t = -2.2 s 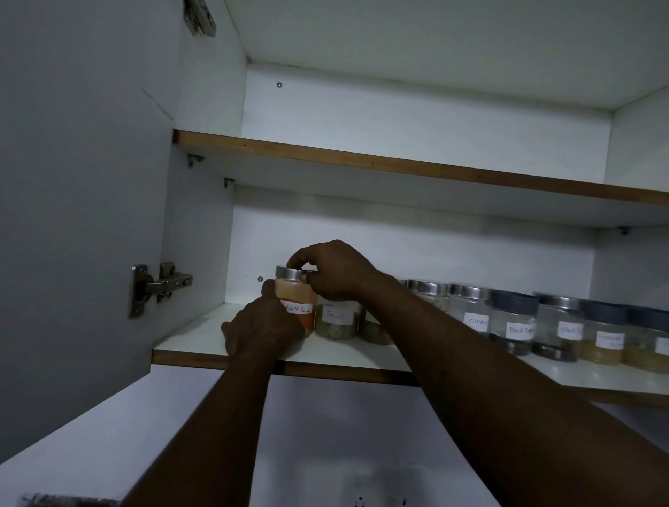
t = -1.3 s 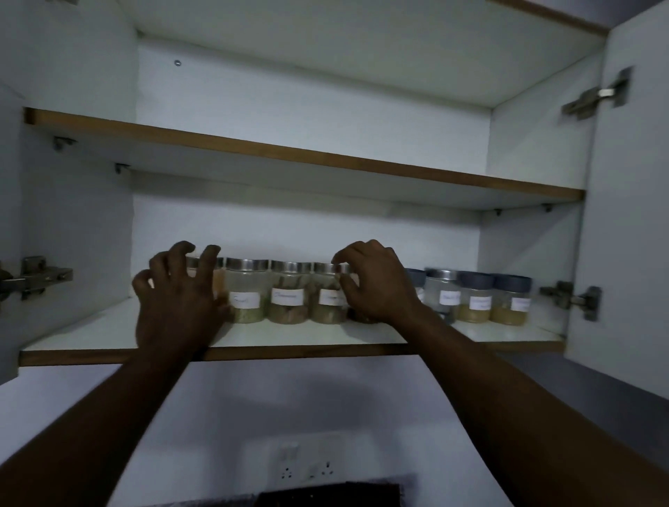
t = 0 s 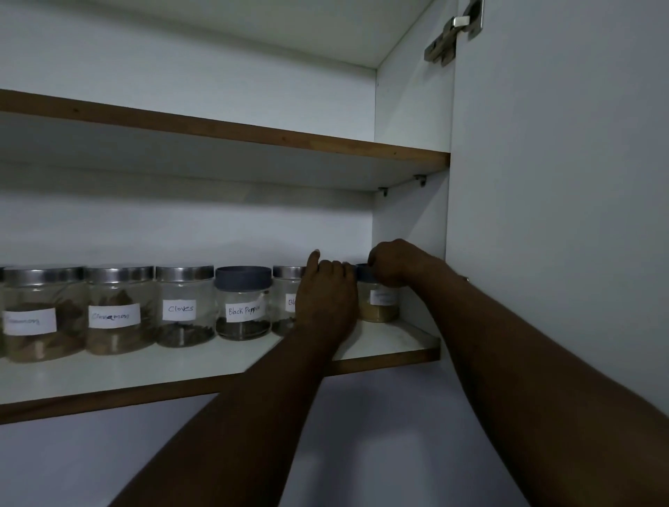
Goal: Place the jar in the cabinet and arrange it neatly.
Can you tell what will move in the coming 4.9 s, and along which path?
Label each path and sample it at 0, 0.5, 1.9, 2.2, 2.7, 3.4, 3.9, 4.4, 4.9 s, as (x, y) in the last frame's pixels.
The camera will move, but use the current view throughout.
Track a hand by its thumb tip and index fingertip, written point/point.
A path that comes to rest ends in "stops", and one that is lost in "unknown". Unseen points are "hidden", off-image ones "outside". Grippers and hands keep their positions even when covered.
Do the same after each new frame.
black pepper jar with dark lid: (244, 302) (244, 302) (248, 296) (248, 299) (244, 297) (243, 300) (233, 294) (234, 293) (212, 295)
black spice jar with steel lid: (286, 300) (286, 300) (286, 300) (293, 294) (287, 289) (276, 290) stops
yellow-brown powder jar with dark lid: (337, 295) (332, 290) (323, 289) stops
yellow-brown powder jar with dark lid: (378, 293) (367, 286) stops
left hand: (351, 294)/(345, 266) (338, 280)/(334, 272) (295, 302)/(270, 262) (286, 295)/(270, 260) (268, 289)/(260, 264) (239, 323)/(218, 340) (168, 344)/(151, 365) (162, 345)/(158, 350) (155, 345)/(138, 365)
right hand: (372, 271)/(376, 268) (364, 275)/(365, 264) (317, 280)/(309, 246) (288, 273)/(287, 264) (277, 265)/(279, 257) (257, 255)/(256, 250) (228, 273)/(236, 267) (231, 271)/(242, 267) (162, 284)/(181, 266)

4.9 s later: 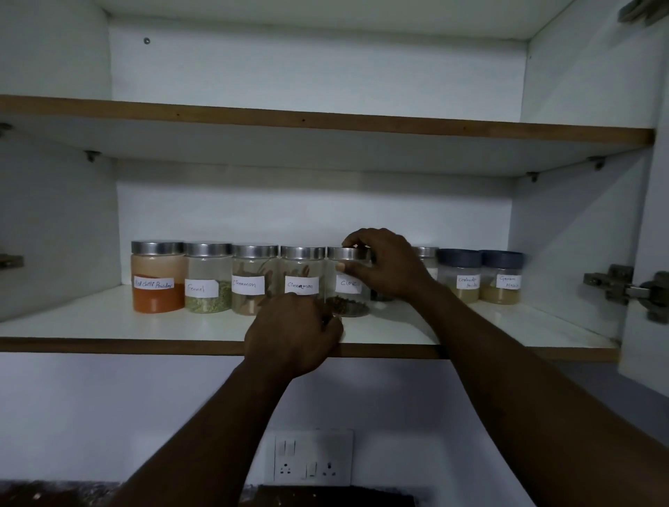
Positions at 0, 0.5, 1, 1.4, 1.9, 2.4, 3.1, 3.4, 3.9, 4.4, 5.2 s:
fennel jar with steel lid: (208, 278) (208, 278) (208, 278) (208, 278) (208, 278) (208, 278) (208, 278) (208, 278) (208, 278) (205, 277) (226, 268)
cinnamon jar with steel lid: (302, 279) (302, 279) (302, 279) (302, 279) (304, 275) (306, 270) (313, 263) stops
cloves jar with steel lid: (348, 281) (346, 275) (340, 270) stops
left hand: (339, 312)/(322, 327) (279, 311)/(262, 330) (275, 306)/(261, 321) (269, 305)/(258, 319) (275, 307)/(265, 320) (273, 306)/(260, 321) (194, 309)/(187, 327) (192, 308)/(194, 311) (191, 308)/(192, 312) (184, 302)/(175, 313) (185, 304)/(180, 315)
right hand: (338, 262)/(345, 248) (344, 264)/(346, 246) (340, 259)/(342, 242) (328, 221)/(335, 214) (294, 265)/(299, 244) (302, 263)/(301, 243) (245, 260)/(254, 243) (258, 257)/(265, 240) (264, 252)/(268, 241) (177, 250)/(191, 232) (215, 260)/(213, 239)

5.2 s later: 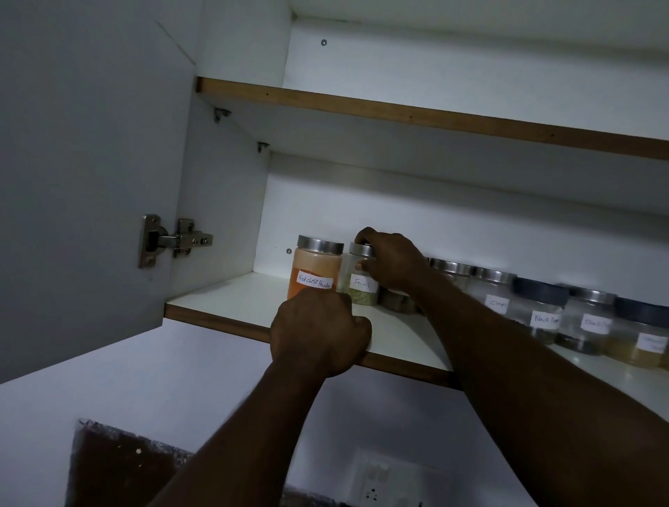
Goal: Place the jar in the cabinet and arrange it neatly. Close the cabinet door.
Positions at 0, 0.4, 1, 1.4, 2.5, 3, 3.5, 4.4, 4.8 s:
red chilli powder jar with steel lid: (316, 272) (316, 272) (309, 270) (320, 266) (327, 263) (327, 263) (327, 263) (327, 263) hidden
left hand: (359, 313)/(343, 320) (337, 302)/(321, 318) (302, 299)/(286, 304) (302, 302)/(283, 306) (254, 321)/(251, 333) (192, 437)/(188, 376) unknown
right hand: (360, 266)/(359, 245) (359, 245)/(365, 222) (303, 265)/(313, 236) (316, 260)/(324, 239) (329, 301)/(323, 292) (288, 380)/(284, 359) unknown

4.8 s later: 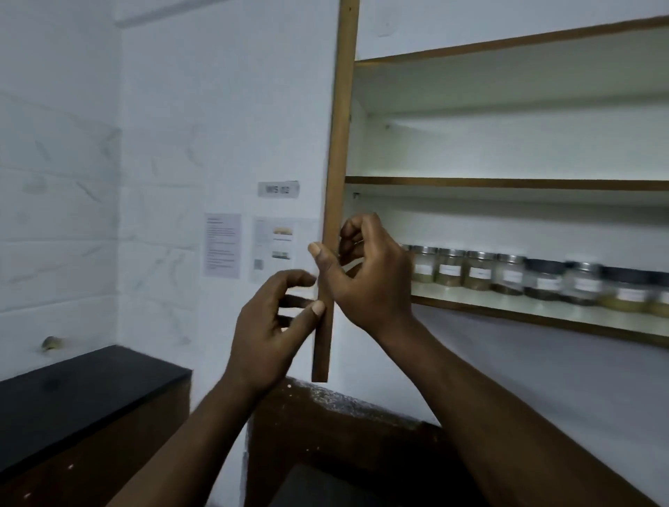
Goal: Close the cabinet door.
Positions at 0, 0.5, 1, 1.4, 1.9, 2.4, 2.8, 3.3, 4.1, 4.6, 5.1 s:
wood-grain cabinet door with white inside: (339, 167) (405, 179) (409, 191) (423, 198) (426, 203) stops
wood-grain cabinet door with white inside: hidden outside outside outside outside outside outside outside outside outside (667, 198)
left hand: (318, 299)/(315, 282) (489, 325)/(458, 269) (518, 323)/(489, 274) (516, 320)/(489, 275) (517, 330)/(501, 276) outside outside unknown
right hand: (317, 240)/(345, 239) (485, 267)/(495, 266) (509, 277)/(516, 280) (511, 279)/(514, 279) (564, 328)/(567, 306) outside unknown

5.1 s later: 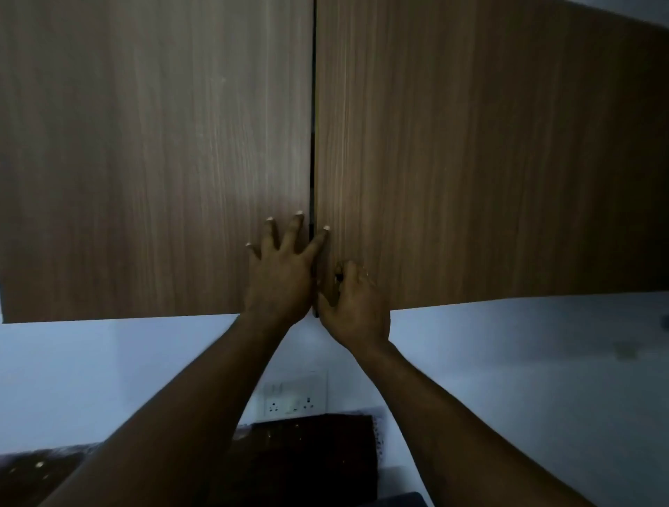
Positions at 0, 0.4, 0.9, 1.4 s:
wood-grain cabinet door with white inside: (418, 152) (419, 170) (429, 156) (429, 156)
left hand: (324, 284)/(322, 223) (318, 284)/(322, 237) (306, 296)/(315, 245) (255, 325)/(259, 269)

